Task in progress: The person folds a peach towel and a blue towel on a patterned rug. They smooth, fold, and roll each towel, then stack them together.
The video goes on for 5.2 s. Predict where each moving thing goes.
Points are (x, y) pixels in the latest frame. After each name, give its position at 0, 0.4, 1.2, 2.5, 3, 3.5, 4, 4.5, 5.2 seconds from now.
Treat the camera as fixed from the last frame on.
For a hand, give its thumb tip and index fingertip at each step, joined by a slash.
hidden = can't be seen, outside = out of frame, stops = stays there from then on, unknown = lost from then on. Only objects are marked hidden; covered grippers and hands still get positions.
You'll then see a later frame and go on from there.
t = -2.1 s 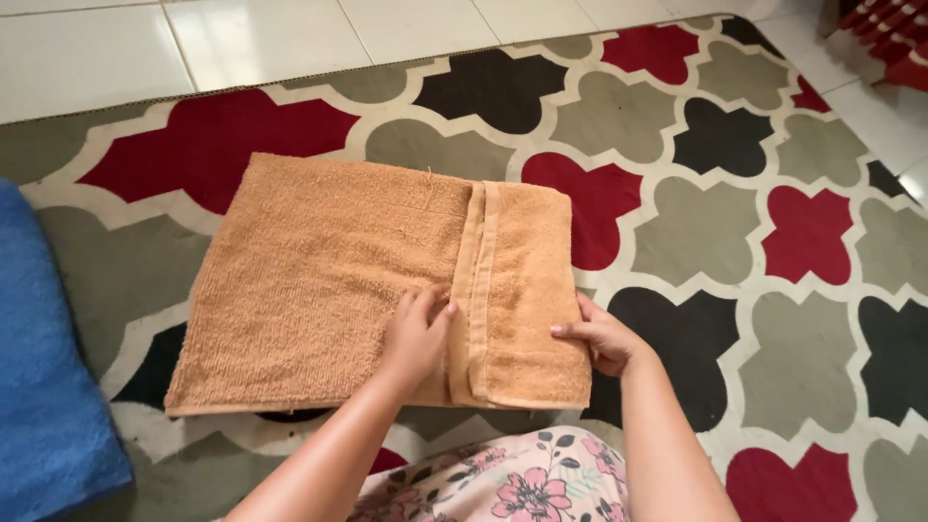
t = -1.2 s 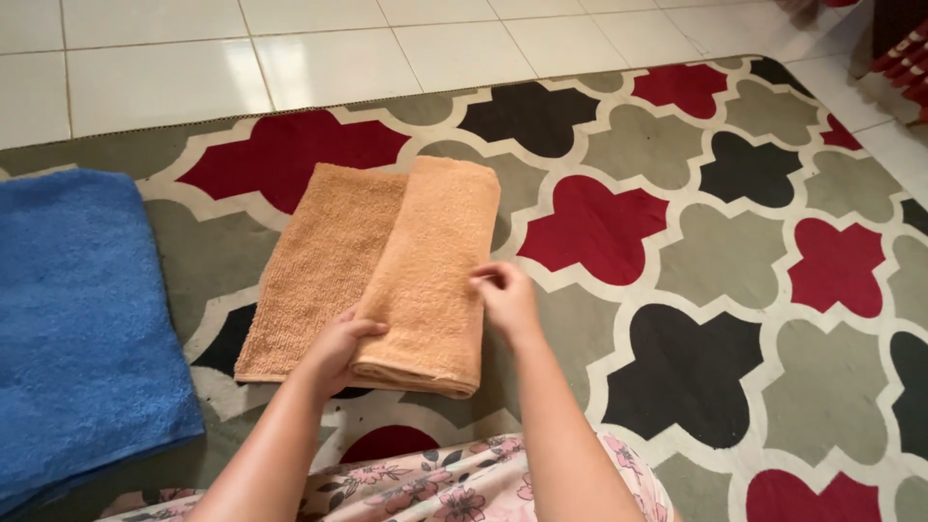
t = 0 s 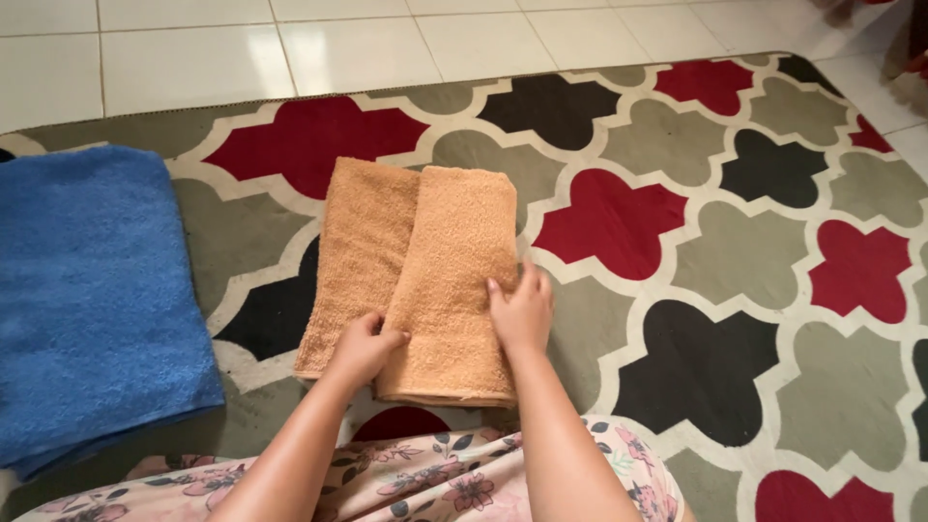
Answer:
peach towel: (420, 283) (419, 281) (413, 275) (415, 271) (407, 256) (410, 268) (410, 275) (403, 279) (315, 242)
left hand: (405, 335)/(398, 328) (389, 325)/(375, 322) (310, 287)/(294, 306) (388, 189)/(394, 185) (496, 214)/(498, 181) (424, 338)/(403, 316) (432, 346)/(422, 327) (450, 317)/(424, 267) (264, 214)/(309, 233)
right hand: (490, 283)/(524, 261) (422, 294)/(461, 246) (413, 304)/(445, 250) (440, 275)/(457, 247) (429, 287)/(464, 244) (462, 298)/(507, 272) (485, 332)/(494, 334) (496, 316)/(495, 306) (288, 271)/(318, 217)

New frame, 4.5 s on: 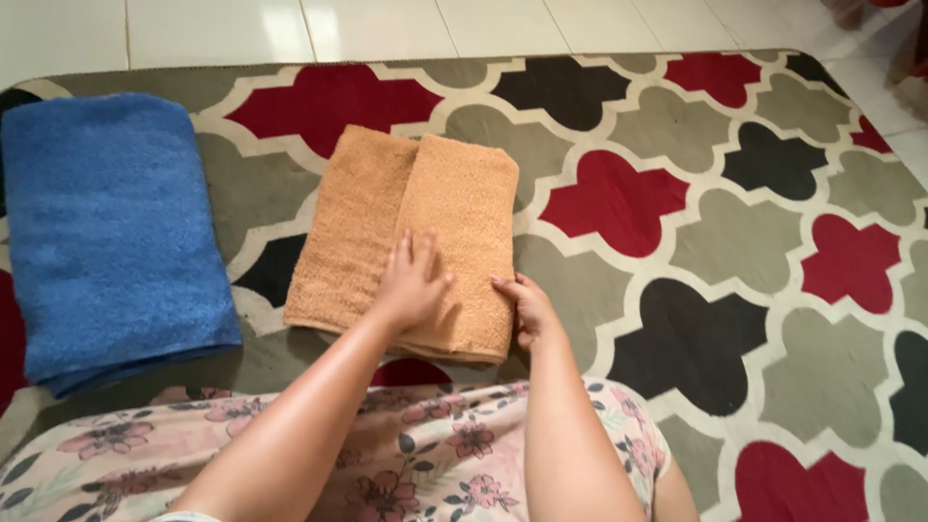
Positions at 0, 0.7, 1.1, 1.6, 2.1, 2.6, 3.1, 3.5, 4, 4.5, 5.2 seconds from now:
peach towel: (409, 239) (328, 198) (327, 214) (389, 254) (399, 257) (396, 247) (405, 249) (407, 256) (406, 245) (398, 261) (400, 247)
left hand: (452, 275)/(429, 229) (282, 167)/(323, 191) (304, 230)/(277, 197) (380, 306)/(369, 288) (339, 174)/(329, 186) (390, 156)/(385, 129) (432, 193)/(428, 161) (367, 168)/(334, 133) (417, 245)/(408, 203) (373, 228)/(333, 185) (407, 285)/(368, 226)
right hand: (496, 278)/(494, 272) (304, 221)/(331, 175) (349, 250)/(385, 236) (452, 265)/(461, 243) (446, 246)/(470, 244) (419, 240)/(469, 215) (391, 267)/(441, 230) (413, 290)/(484, 265) (421, 273)/(445, 236) (469, 286)/(513, 283) (451, 269)/(468, 249)

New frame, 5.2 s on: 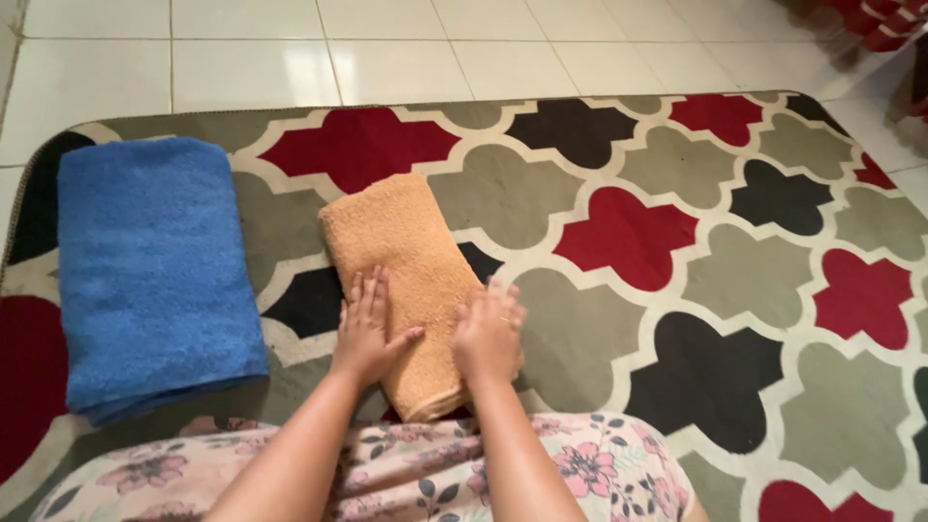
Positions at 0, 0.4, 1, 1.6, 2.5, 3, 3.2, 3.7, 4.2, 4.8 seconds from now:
peach towel: (413, 290) (413, 306) (412, 300) (420, 307) (297, 284) (174, 262) (174, 255) (170, 262) (163, 270) (177, 282)
blue towel: (160, 271) (160, 271) (160, 271) (160, 271) (160, 271) (160, 271) (160, 271) (220, 393) (274, 379) hidden
left hand: (419, 327)/(383, 270) (397, 287)/(374, 248) (397, 287)/(376, 250) (389, 328)/(357, 309) (262, 280)/(260, 236) (135, 294)/(70, 251) (131, 304)/(64, 261) (112, 298)/(119, 292) (127, 317)/(110, 297) (83, 295)/(122, 308)
right hand: (461, 311)/(478, 291) (405, 278)/(427, 242) (414, 236)/(456, 230) (462, 323)/(459, 316) (334, 275)/(355, 233) (206, 291)/(248, 253) (209, 282)/(240, 242) (203, 266)/(223, 243) (208, 287)/(228, 252) (228, 287)/(241, 282)

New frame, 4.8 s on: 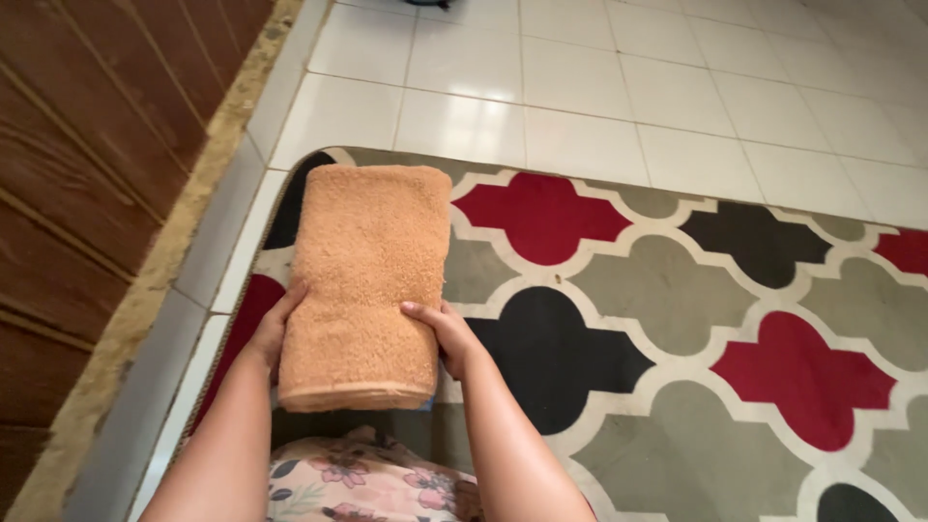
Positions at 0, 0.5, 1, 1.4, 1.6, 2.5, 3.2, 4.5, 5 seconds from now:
peach towel: (365, 286) (492, 251) (598, 346) (597, 334) (594, 335) (532, 322) (541, 331) stops
blue towel: hidden hidden (646, 256) (638, 247) (640, 250) (494, 392) (546, 408) stops
left hand: (303, 281)/(318, 294) (440, 230)/(465, 237) (578, 305)/(560, 320) (547, 268)/(527, 248) (504, 283)/(467, 257) (452, 324)/(430, 310) (637, 302)/(627, 255) (623, 313)/(629, 257) (542, 389)/(565, 330)
right hand: (406, 303)/(410, 296) (539, 283)/(546, 259) (588, 383)/(625, 375) (608, 379)/(620, 381) (665, 378)/(675, 402) (618, 391)/(618, 386) (687, 392)/(659, 400) (655, 317)/(651, 312) (656, 338)/(648, 332)

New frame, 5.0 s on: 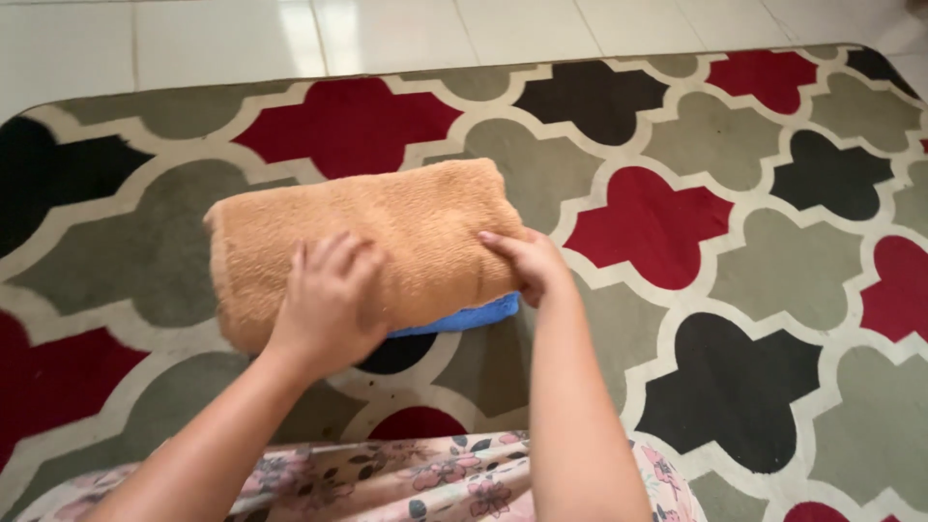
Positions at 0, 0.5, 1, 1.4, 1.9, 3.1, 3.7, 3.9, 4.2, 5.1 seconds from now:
peach towel: (365, 254) (354, 228) (369, 260) (366, 259) (358, 245) (383, 274) (481, 238) (647, 180) (666, 262) (677, 288)
blue towel: (457, 318) (457, 318) (457, 318) (457, 318) (457, 318) (457, 318) (457, 318) (457, 318) (457, 318) (385, 267)
left hand: (375, 319)/(382, 252) (300, 277)/(326, 251) (310, 316)/(344, 280) (321, 258)/(323, 258) (372, 216)/(354, 170) (290, 290)/(302, 297) (358, 276)/(378, 285) (330, 270)/(348, 269) (304, 284)/(311, 278) (346, 330)/(362, 271)
right hand: (484, 235)/(485, 230) (517, 222)/(509, 201) (516, 252)/(513, 247) (513, 243)/(518, 258) (403, 210)/(444, 172) (472, 308)/(452, 316) (534, 219)/(539, 196) (668, 203)/(672, 190) (675, 267)/(688, 261) (491, 275)/(518, 259)

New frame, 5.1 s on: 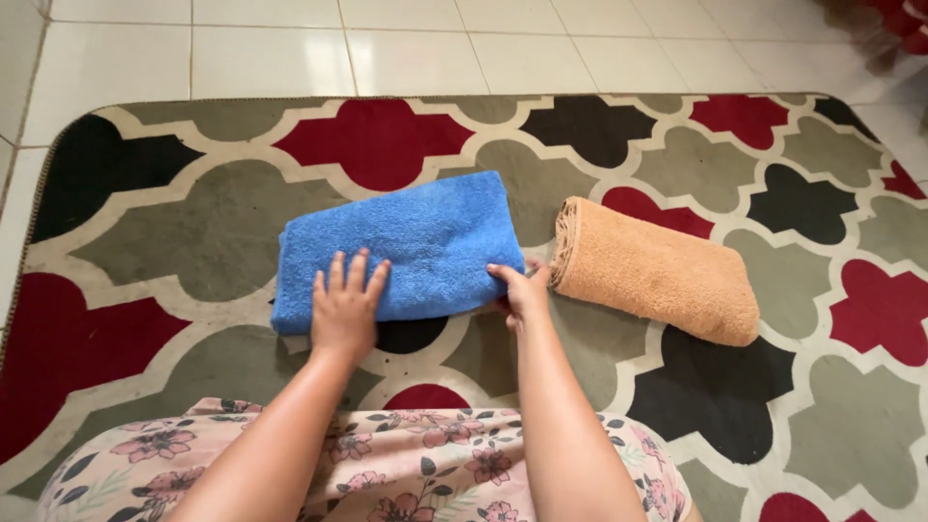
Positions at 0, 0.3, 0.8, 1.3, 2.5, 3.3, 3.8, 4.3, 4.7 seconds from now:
blue towel: (402, 254) (398, 245) (406, 240) (402, 268) (408, 268) (411, 269) (411, 270) (411, 283) (412, 258)
left hand: (364, 310)/(382, 257) (344, 275)/(357, 248) (320, 212)/(332, 177) (319, 169)/(320, 132) (347, 311)/(305, 266) (338, 330)/(350, 306) (348, 320)/(342, 323) (314, 357)/(332, 340) (310, 251)/(304, 226)
right hand: (494, 268)/(519, 257) (495, 283)/(496, 228) (520, 203)/(520, 183) (531, 164)/(534, 139) (466, 312)/(493, 269) (493, 343)/(469, 316) (494, 334)/(473, 309) (511, 360)/(491, 352) (520, 280)/(518, 269)

